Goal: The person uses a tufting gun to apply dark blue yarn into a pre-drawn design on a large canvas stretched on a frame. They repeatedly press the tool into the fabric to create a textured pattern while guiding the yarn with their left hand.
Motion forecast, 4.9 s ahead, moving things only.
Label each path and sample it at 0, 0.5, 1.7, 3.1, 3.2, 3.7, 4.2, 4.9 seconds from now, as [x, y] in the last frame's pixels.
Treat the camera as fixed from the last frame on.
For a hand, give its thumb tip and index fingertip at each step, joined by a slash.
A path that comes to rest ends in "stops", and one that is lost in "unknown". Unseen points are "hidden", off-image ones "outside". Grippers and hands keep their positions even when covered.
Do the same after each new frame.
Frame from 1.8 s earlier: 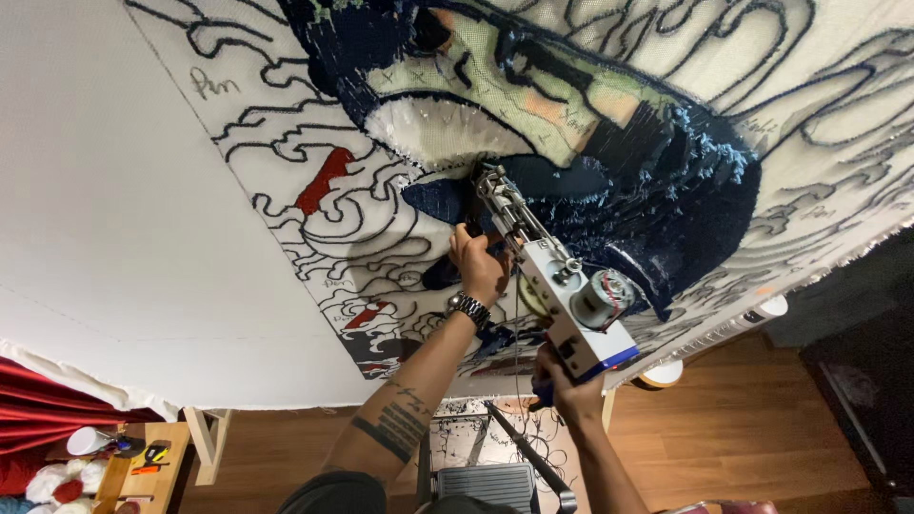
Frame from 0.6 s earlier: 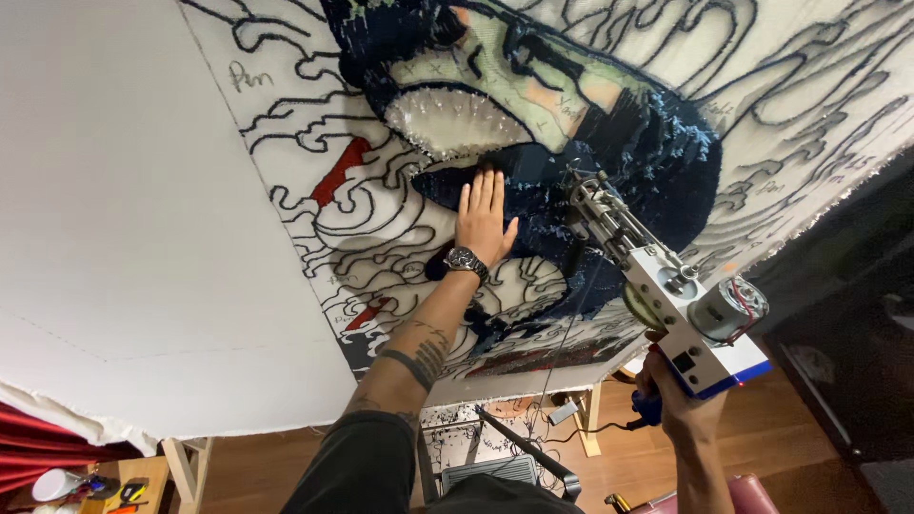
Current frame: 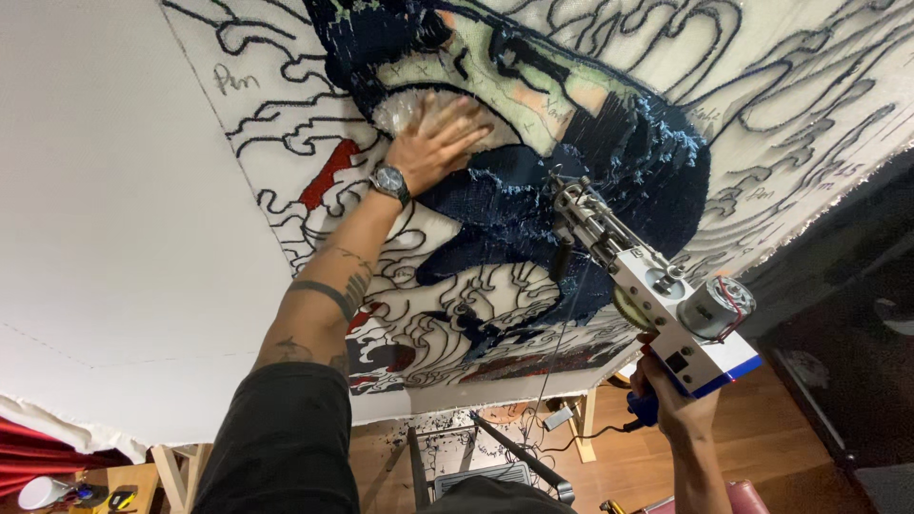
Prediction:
white and blue tufting gun: [650, 286] [593, 266] [553, 245] [511, 258] [512, 259] [507, 256] [491, 256] [488, 249]
left hand: [472, 155]/[490, 123] [472, 167]/[483, 125] [461, 180]/[478, 119] [439, 220]/[425, 231] [433, 218]/[422, 224] [421, 210]/[410, 211] [414, 200]/[406, 209] [412, 191]/[405, 204]
right hand: [649, 354]/[642, 341] [604, 338]/[601, 320] [566, 307]/[562, 295] [485, 321]/[493, 325] [485, 320]/[483, 345] [481, 322]/[480, 336] [478, 335]/[488, 327] [468, 316]/[482, 304]

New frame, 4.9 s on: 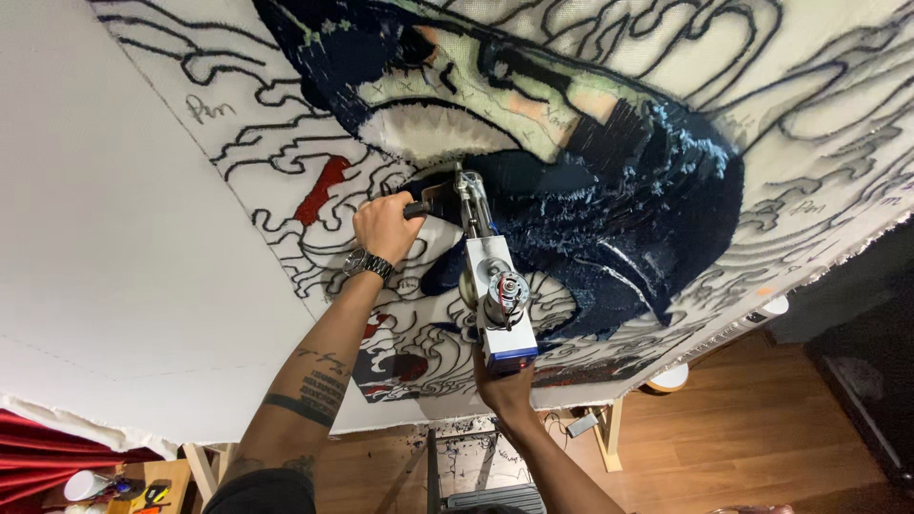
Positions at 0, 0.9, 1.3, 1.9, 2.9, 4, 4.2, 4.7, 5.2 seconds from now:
white and blue tufting gun: [491, 270] [524, 275] [553, 309] [532, 317] [520, 286] [506, 275] [507, 271] [513, 266] [557, 287]
left hand: [414, 209]/[407, 222] [478, 234]/[455, 217] [512, 285]/[509, 281] [501, 320]/[476, 255] [490, 269]/[488, 249] [471, 246]/[452, 231] [468, 251]/[451, 227] [477, 251]/[460, 232] [512, 264]/[504, 267]
right hand: [468, 342]/[485, 329] [497, 353]/[503, 362] [541, 393]/[542, 393] [526, 406]/[530, 401] [502, 371]/[526, 350] [503, 357]/[511, 340] [501, 358]/[510, 345] [506, 341]/[518, 351] [549, 363]/[555, 375]

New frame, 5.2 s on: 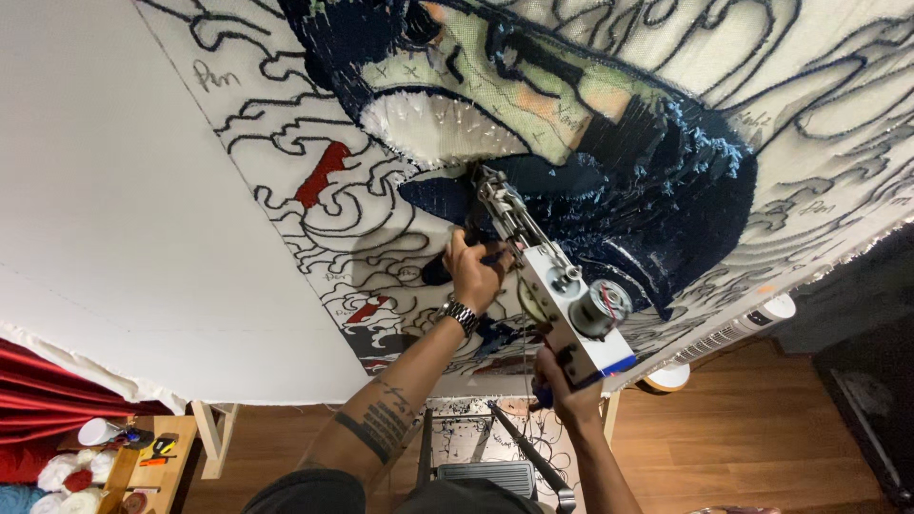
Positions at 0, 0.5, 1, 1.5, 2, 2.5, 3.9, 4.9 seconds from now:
white and blue tufting gun: [554, 278] [536, 302] [531, 292] [526, 301] [522, 291] [515, 278] [475, 267] [493, 259]
left hand: [512, 252]/[504, 255] [497, 283]/[495, 280] [495, 278]/[495, 263] [511, 289]/[498, 275] [500, 283]/[486, 255] [480, 268]/[488, 268] [454, 230]/[446, 223] [457, 228]/[444, 203]
right hand: [538, 353]/[544, 366] [525, 392]/[543, 379] [519, 377]/[529, 367] [513, 392]/[531, 371] [512, 384]/[538, 354] [497, 362]/[509, 343] [473, 345]/[478, 331] [469, 338]/[485, 326]

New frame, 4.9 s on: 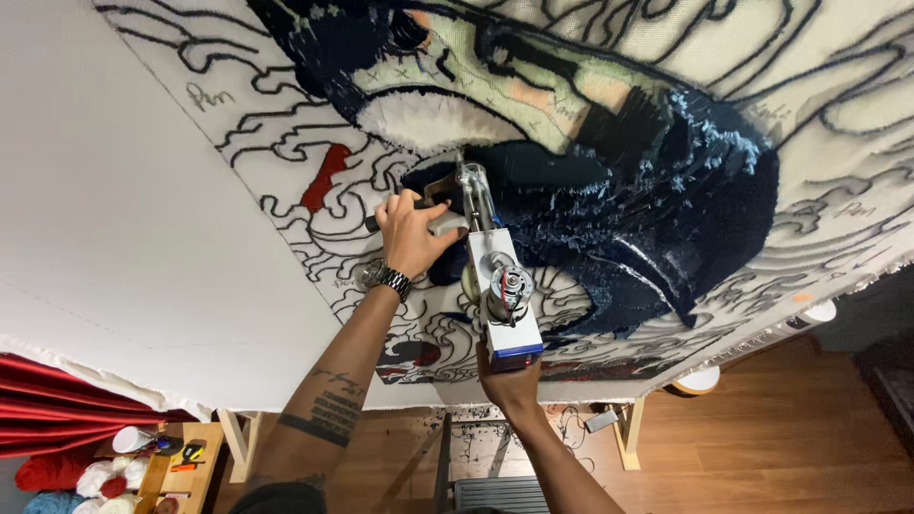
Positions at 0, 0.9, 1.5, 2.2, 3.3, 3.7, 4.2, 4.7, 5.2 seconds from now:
white and blue tufting gun: [496, 263] [522, 280] [522, 321] [513, 295] [506, 265] [502, 263] [500, 259] [511, 260] [570, 305]
left hand: [458, 233]/[445, 208] [478, 257]/[478, 270] [485, 293]/[485, 301] [485, 277]/[489, 267] [477, 248]/[476, 236] [470, 243]/[466, 223] [476, 236]/[456, 225] [466, 244]/[461, 247] [507, 291]/[506, 296]
right hand: [473, 345]/[489, 331] [511, 377]/[525, 367] [509, 421]/[521, 426] [499, 386]/[513, 387] [495, 357]/[505, 348] [496, 346]/[507, 323] [489, 353]/[495, 337] [504, 347]/[517, 327] [558, 394]/[560, 366]

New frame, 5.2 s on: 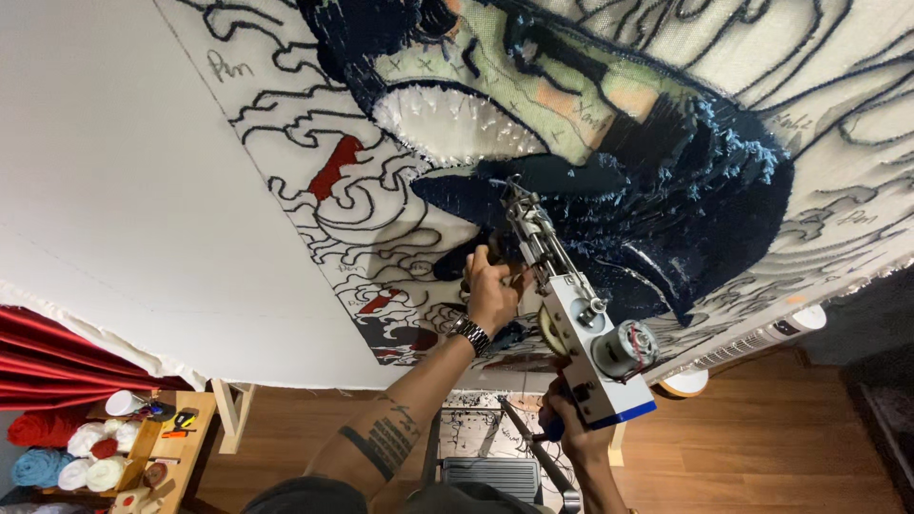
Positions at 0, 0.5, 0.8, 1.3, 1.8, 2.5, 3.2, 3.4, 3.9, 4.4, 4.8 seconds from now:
white and blue tufting gun: [571, 306] [538, 288] [533, 303] [525, 295] [516, 284] [502, 267] [507, 263] [508, 261] [534, 278] [564, 309] [528, 298]
left hand: [508, 286]/[507, 291] [504, 274]/[506, 263] [504, 279]/[499, 279] [499, 287]/[488, 274] [477, 258]/[486, 256] [470, 244]/[469, 229] [478, 239]/[468, 230] [468, 242]/[465, 233] [480, 244]/[478, 260] [517, 295]/[527, 275] [509, 265]/[505, 255]
right hand: [553, 394]/[556, 365] [532, 382]/[540, 369] [529, 411]/[544, 386] [514, 402]/[529, 376] [503, 383]/[514, 357] [503, 366]/[517, 354] [494, 358]/[499, 336] [497, 355]/[513, 327] [516, 373]/[532, 351] [545, 403]/[552, 396] [532, 404]/[541, 386]

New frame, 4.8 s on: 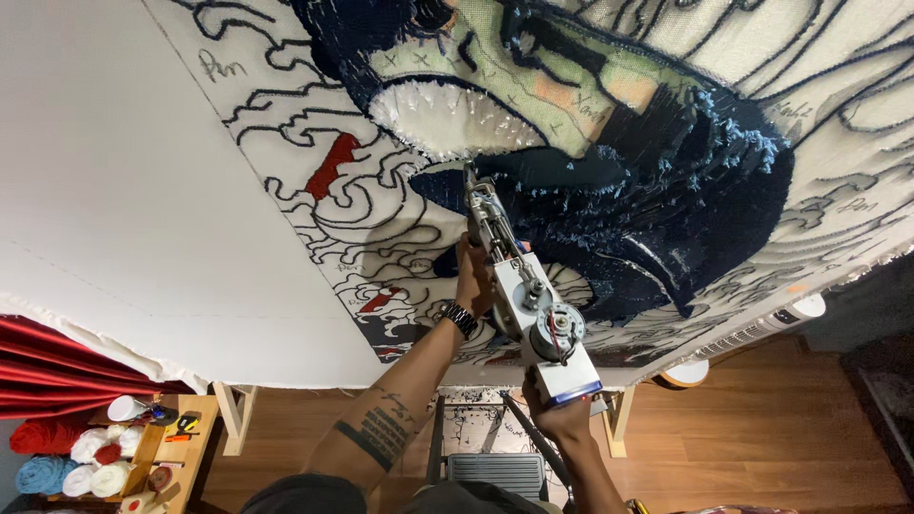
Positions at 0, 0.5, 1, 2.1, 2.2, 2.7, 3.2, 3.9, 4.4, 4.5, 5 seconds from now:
white and blue tufting gun: [524, 284] [532, 290] [533, 291] [525, 277] [522, 274] [514, 292] [522, 300] [520, 303] [520, 292] [517, 290] [511, 289]
left hand: [504, 252]/[501, 242] [507, 255]/[510, 241] [518, 271]/[509, 242] [486, 248]/[488, 250] [478, 246]/[482, 243] [459, 272]/[462, 263] [463, 273]/[462, 271] [479, 267]/[470, 280] [461, 263]/[469, 273] [462, 260]/[473, 271] [469, 257]/[474, 271]
right hand: [530, 388]/[538, 370] [563, 381]/[553, 376] [567, 382]/[552, 378] [502, 370]/[507, 364] [501, 365]/[505, 370] [501, 387]/[515, 373] [542, 392]/[533, 381] [551, 390]/[535, 377] [535, 388]/[536, 372] [521, 389]/[527, 369] [505, 395]/[520, 369]

